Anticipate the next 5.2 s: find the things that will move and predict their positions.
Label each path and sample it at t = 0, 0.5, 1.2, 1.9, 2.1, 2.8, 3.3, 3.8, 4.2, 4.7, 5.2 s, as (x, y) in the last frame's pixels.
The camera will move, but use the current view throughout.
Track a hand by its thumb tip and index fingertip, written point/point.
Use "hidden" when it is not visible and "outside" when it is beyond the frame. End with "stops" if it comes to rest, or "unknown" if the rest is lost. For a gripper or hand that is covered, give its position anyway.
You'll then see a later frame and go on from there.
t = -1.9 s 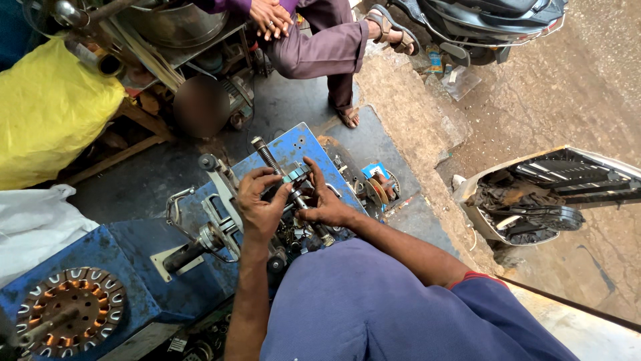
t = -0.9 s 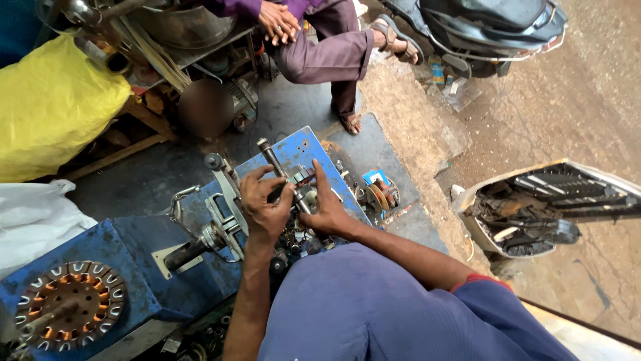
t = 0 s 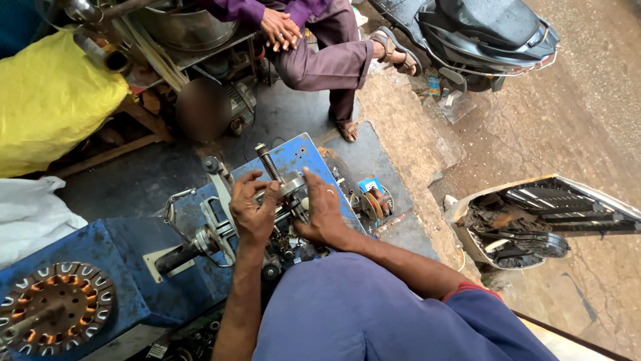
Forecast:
right hand: (299, 219)/(313, 169) (298, 220)/(312, 177) (297, 217)/(316, 167) (296, 221)/(315, 170) (297, 221)/(316, 171) (297, 219)/(306, 171) (298, 218)/(307, 168) (295, 218)/(281, 183) (293, 217)/(281, 181) stops

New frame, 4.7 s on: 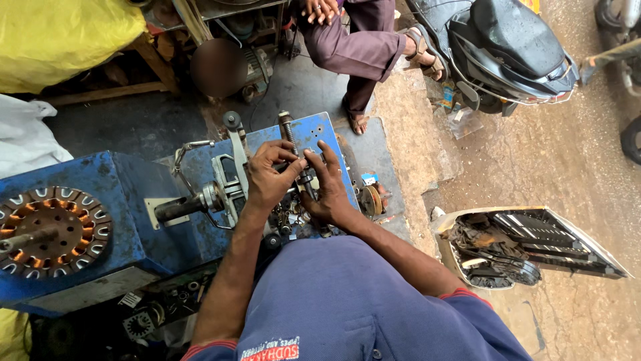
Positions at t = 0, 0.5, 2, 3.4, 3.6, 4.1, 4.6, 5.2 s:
right hand: (305, 192)/(307, 152) (305, 192)/(309, 151) (307, 191)/(315, 150) (311, 165)/(308, 151) (310, 166)/(308, 152) (303, 200)/(327, 150) (303, 196)/(323, 144) (299, 194)/(327, 142)

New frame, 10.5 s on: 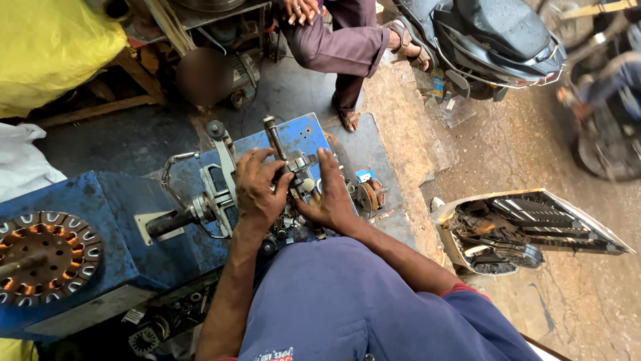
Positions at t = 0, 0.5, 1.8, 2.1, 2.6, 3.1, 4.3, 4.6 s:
small slotted metal stator on a spindle: (298, 163) (296, 168) (300, 178) stops
left hand: (291, 176)/(281, 163) (292, 178)/(281, 168) (298, 175)/(283, 160) (298, 184)/(283, 168) (297, 184)/(283, 165) (294, 189)/(280, 171) (290, 187)/(283, 179) (292, 188)/(285, 177)
right hand: (298, 200)/(322, 149) (299, 205)/(309, 157) outside outside/(438, 359) (366, 352)/(365, 338) (331, 240)/(329, 197) (299, 219)/(299, 178) (299, 220)/(299, 177)

